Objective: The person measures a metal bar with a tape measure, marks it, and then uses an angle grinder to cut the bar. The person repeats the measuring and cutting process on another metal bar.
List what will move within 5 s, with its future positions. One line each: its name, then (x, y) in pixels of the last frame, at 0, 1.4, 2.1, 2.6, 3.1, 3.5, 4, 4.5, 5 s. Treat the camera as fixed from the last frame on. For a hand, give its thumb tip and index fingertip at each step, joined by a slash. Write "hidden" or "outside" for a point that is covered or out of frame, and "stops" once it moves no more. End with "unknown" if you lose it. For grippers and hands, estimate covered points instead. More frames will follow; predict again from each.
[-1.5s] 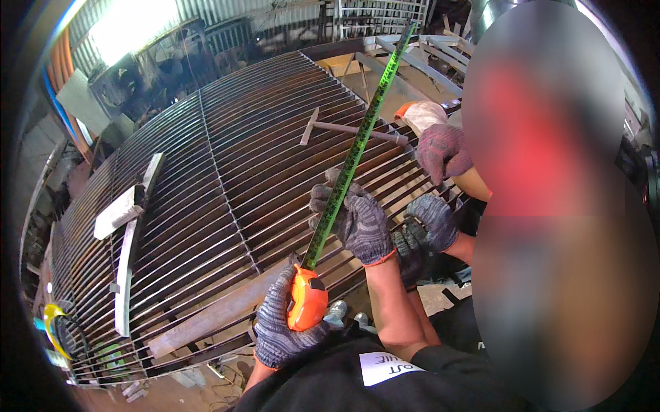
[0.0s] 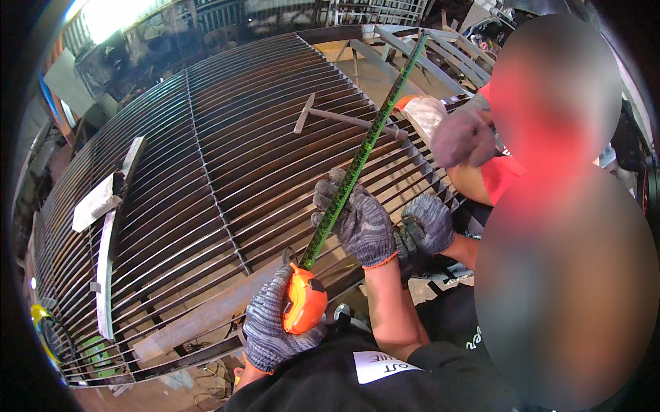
left hand: (325, 327)/(288, 273) (325, 325)/(293, 276) (324, 316)/(288, 273) (322, 318)/(284, 274) (322, 318)/(285, 274) (319, 317)/(284, 273) (318, 317)/(284, 272) (313, 315)/(279, 273) (323, 315)/(288, 267)
right hand: (355, 190)/(338, 175) (350, 194)/(337, 181) (334, 213)/(354, 175) (316, 230)/(329, 201) (316, 229)/(335, 195) (314, 229)/(334, 194) (311, 229)/(332, 195) (311, 232)/(324, 199) (316, 234)/(329, 197)

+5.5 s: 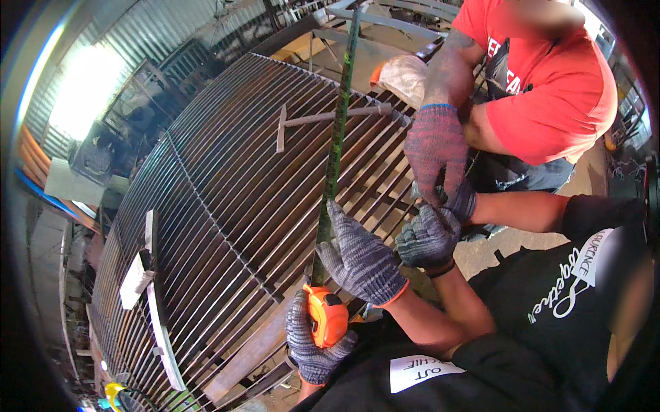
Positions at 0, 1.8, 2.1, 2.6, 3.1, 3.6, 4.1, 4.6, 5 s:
orange tape measure with green blade: (326, 316) (313, 310) (317, 308) (312, 306) (302, 307) (212, 392) outside outside outside
left hand: (355, 334)/(300, 297) (347, 329)/(292, 290) (346, 331)/(297, 287) (335, 326)/(288, 289) (319, 320)/(287, 287) outside/(196, 411) outside outside outside
right hand: (324, 249)/(333, 204) (315, 240)/(321, 197) (326, 231)/(330, 192) (321, 236)/(322, 195) (360, 282)/(351, 271) (432, 305)/(431, 305) (447, 332)/(450, 334) (435, 336)/(436, 336) (434, 375)/(435, 376)

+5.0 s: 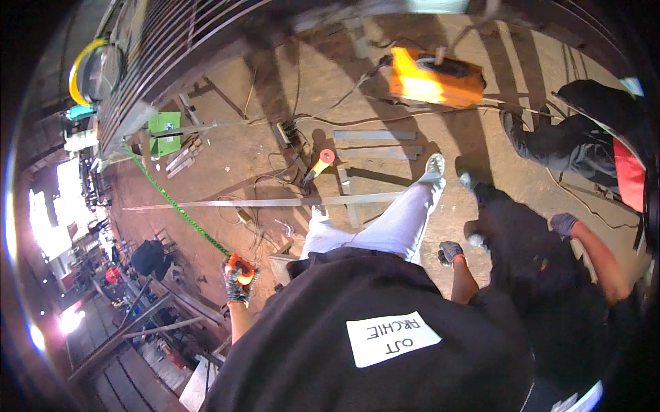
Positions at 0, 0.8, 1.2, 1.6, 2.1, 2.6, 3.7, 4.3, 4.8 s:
orange tape measure with green blade: (240, 270) (244, 237) (254, 235) (280, 199) (286, 181) (300, 166) (289, 186) stops
yellow angle grinder with red disc: (319, 167) (319, 167) (319, 167) (319, 167) (328, 160) (315, 184) (296, 230) (314, 208) (319, 223)
left hand: (238, 269)/(235, 260) (257, 245)/(255, 232) (261, 245)/(262, 232) (285, 209)/(283, 196) (287, 184)/(287, 176) (300, 168)/(299, 161) (304, 236)/(298, 214) (319, 312)/(322, 314) (315, 279)/(323, 280)
right hand: (439, 244)/(439, 246) (376, 346)/(377, 346) (339, 337)/(339, 341) (353, 212)/(356, 213) (318, 163)/(333, 166) (311, 189)/(318, 182) (304, 231)/(317, 211) (319, 196)/(324, 185) (324, 217)/(334, 205)

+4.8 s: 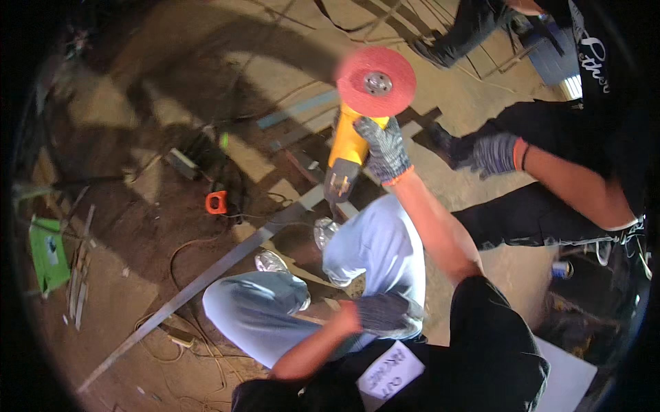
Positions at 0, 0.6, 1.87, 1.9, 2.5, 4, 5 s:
yellow angle grinder with red disc: (353, 136) (354, 150) (337, 222) (337, 222) (336, 220) (389, 176) (374, 188)
long flat metal bar: (245, 248) (245, 248) (245, 248) (245, 248) (245, 248) (286, 228) (287, 229)
left hand: (396, 322)/(407, 311) (357, 207)/(333, 167) (353, 261)/(325, 245) (353, 260)/(325, 245) (351, 261)/(327, 241) (295, 218)/(287, 212) (328, 183)/(317, 192)
right hand: (353, 121)/(353, 100) (361, 144)/(352, 116) (351, 209)/(335, 212) (351, 208)/(334, 212) (349, 202)/(333, 204) (385, 193)/(389, 184) (374, 204)/(379, 192)

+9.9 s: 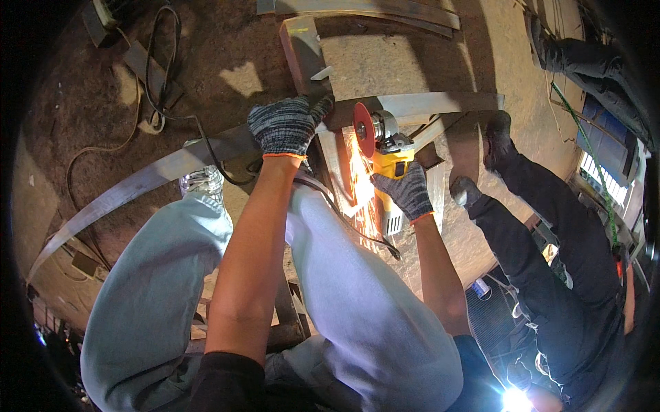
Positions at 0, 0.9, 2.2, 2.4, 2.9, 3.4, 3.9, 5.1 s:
yellow angle grinder with red disc: (392, 165) (391, 159) (390, 147) (389, 145) (388, 137) (390, 137) (390, 137) (386, 133)
right hand: (370, 178)/(384, 163) (372, 170)/(375, 151) (367, 163)/(377, 146) (367, 160)/(376, 146) (366, 153)/(372, 141) (367, 155)/(377, 140) (367, 158)/(377, 139) (366, 152)/(374, 133)

